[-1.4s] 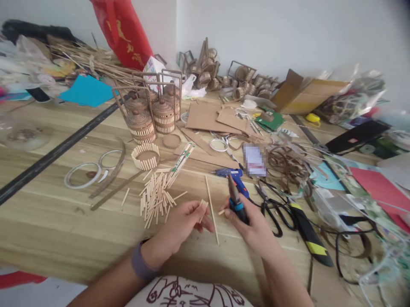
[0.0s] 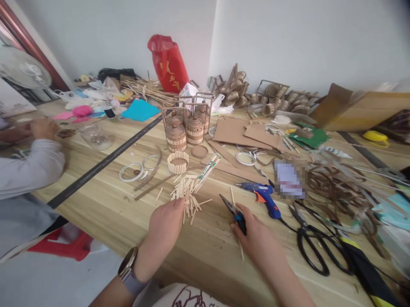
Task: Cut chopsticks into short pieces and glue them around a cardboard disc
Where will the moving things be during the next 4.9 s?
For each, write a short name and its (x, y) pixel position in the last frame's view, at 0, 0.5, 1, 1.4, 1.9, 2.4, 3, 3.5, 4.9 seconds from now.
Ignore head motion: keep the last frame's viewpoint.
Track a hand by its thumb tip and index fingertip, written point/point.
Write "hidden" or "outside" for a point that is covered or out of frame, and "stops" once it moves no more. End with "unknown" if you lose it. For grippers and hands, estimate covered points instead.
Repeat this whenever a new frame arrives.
blue-handled needle-nose pliers: (238, 217) (236, 211) (239, 208) (246, 206) (258, 203) (262, 210) (315, 196) (283, 195) (239, 204)
wooden chopstick: (235, 212) (235, 212) (235, 212) (251, 220) (266, 201) (238, 173) (229, 169) (240, 177) (220, 165)
left hand: (181, 206)/(185, 208) (179, 196)/(179, 200) (180, 197)/(180, 200) (206, 213)/(207, 212) (249, 223)/(245, 240) (232, 200)/(230, 216) (219, 184)/(222, 196) (229, 191)/(228, 201) (229, 195)/(230, 202)
right hand: (237, 222)/(235, 207) (241, 222)/(238, 209) (243, 222)/(239, 213) (244, 215)/(236, 206) (247, 205)/(244, 197) (246, 207)/(248, 199) (292, 192)/(300, 186) (262, 194)/(266, 186) (226, 204)/(232, 197)

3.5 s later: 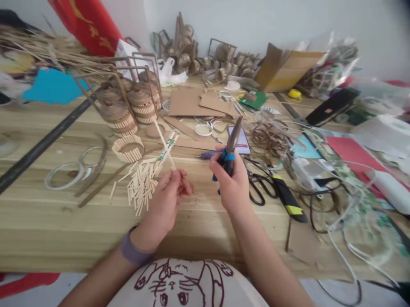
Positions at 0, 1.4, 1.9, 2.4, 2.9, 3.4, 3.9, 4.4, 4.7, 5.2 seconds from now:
blue-handled needle-nose pliers: (228, 156) (197, 175) (204, 178) (227, 202) (215, 201) stops
wooden chopstick: (167, 151) (149, 138) (151, 145) (176, 153) (186, 171) (186, 172) (189, 173) (187, 170) (190, 171) (194, 166)
left hand: (181, 166)/(184, 176) (185, 169)/(188, 175) (188, 170)/(191, 178) (200, 188)/(201, 201) (209, 199)/(207, 211) (210, 200)/(207, 214) (209, 201)/(206, 215) (209, 196)/(206, 209) stops
right hand: (212, 160)/(215, 151) (185, 179)/(191, 170) (189, 185)/(197, 171) (221, 210)/(218, 208) (210, 213)/(202, 213) (210, 213)/(199, 213) (213, 214)/(204, 216) (218, 217)/(204, 211) (219, 217)/(206, 213) (212, 212)/(206, 209)

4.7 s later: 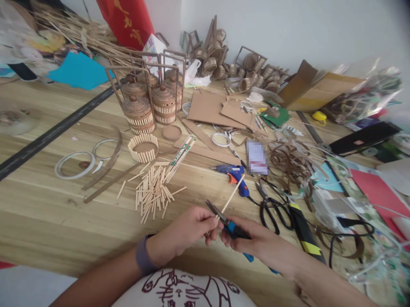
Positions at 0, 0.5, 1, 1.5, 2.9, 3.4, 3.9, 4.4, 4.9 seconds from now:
blue-handled needle-nose pliers: (230, 227) (231, 225) (246, 216) (223, 206) (228, 212) (230, 214) (223, 216) (221, 213) (243, 234)
wooden chopstick: (227, 203) (230, 199) (230, 192) (245, 201) (227, 211) (225, 212) (211, 189) (210, 189) (221, 203)
left hand: (226, 220)/(220, 232) (226, 218)/(218, 232) (210, 207)/(209, 219) (201, 209)/(203, 215) (223, 211)/(219, 225) (227, 221)/(222, 232) (215, 201)/(214, 209) (217, 201)/(213, 211) (225, 215)/(221, 226)
right hand: (233, 245)/(218, 237) (225, 236)/(217, 230) (240, 217)/(236, 207) (217, 204)/(220, 204) (220, 214)/(211, 197) (220, 219)/(207, 199) (209, 218)/(217, 194) (208, 218)/(216, 192) (232, 243)/(233, 244)

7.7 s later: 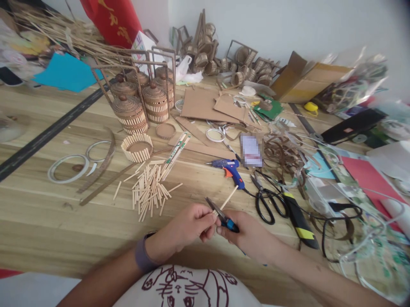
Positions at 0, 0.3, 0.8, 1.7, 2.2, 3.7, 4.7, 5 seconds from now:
blue-handled needle-nose pliers: (228, 223) (234, 217) (226, 203) (234, 209) (225, 213) (223, 208) (234, 221) (233, 224)
wooden chopstick: (223, 206) (218, 188) (218, 205) (216, 212) (214, 219) (204, 193) (208, 194) (216, 206)
left hand: (221, 215)/(217, 229) (212, 199)/(212, 213) (210, 207)/(208, 216) (217, 201)/(215, 216) (223, 209)/(217, 224) (209, 194)/(210, 202) (210, 194)/(212, 208) (217, 209)/(217, 229)
right hand: (217, 230)/(217, 232) (222, 222)/(224, 224) (222, 204)/(221, 202) (224, 208)/(221, 209) (218, 215)/(207, 191) (204, 216)/(215, 186) (230, 237)/(224, 227) (234, 244)/(227, 234)

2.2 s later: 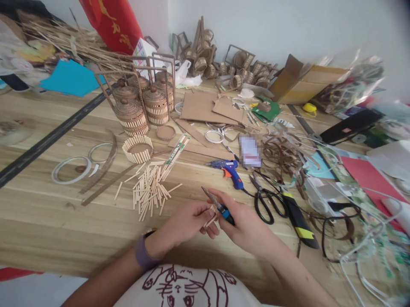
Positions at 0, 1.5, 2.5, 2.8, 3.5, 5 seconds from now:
blue-handled needle-nose pliers: (224, 212) (222, 207) (232, 219) (232, 223) (227, 220) (226, 222)
wooden chopstick: (213, 218) (203, 193) (207, 194) (215, 205) (216, 209) (215, 210)
left hand: (221, 208)/(216, 223) (208, 193)/(209, 202) (209, 194)/(211, 208) (216, 208)/(216, 228) (219, 212)/(214, 236) (218, 209)/(215, 226)
right hand: (217, 215)/(206, 191) (203, 215)/(214, 186) (228, 236)/(223, 226) (233, 242)/(226, 233) (231, 240)/(221, 233) (228, 242)/(220, 232)

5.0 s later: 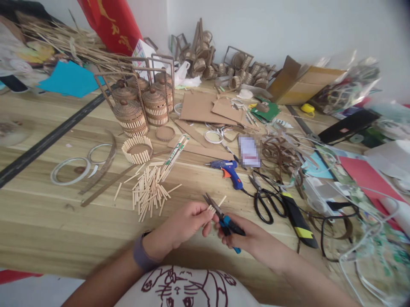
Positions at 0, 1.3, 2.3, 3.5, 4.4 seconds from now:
blue-handled needle-nose pliers: (225, 222) (219, 205) (233, 198) (227, 199) (231, 211)
wooden chopstick: (215, 210) (210, 208) (215, 207) (209, 209) (202, 203)
left hand: (218, 209)/(215, 227) (208, 209)/(210, 213) (216, 208)/(214, 223) (220, 206)/(216, 218) (208, 190)/(205, 203)
right hand: (228, 243)/(219, 233) (221, 208)/(214, 201) (223, 203)/(224, 204) (217, 203)/(218, 201) (232, 216)/(227, 206)

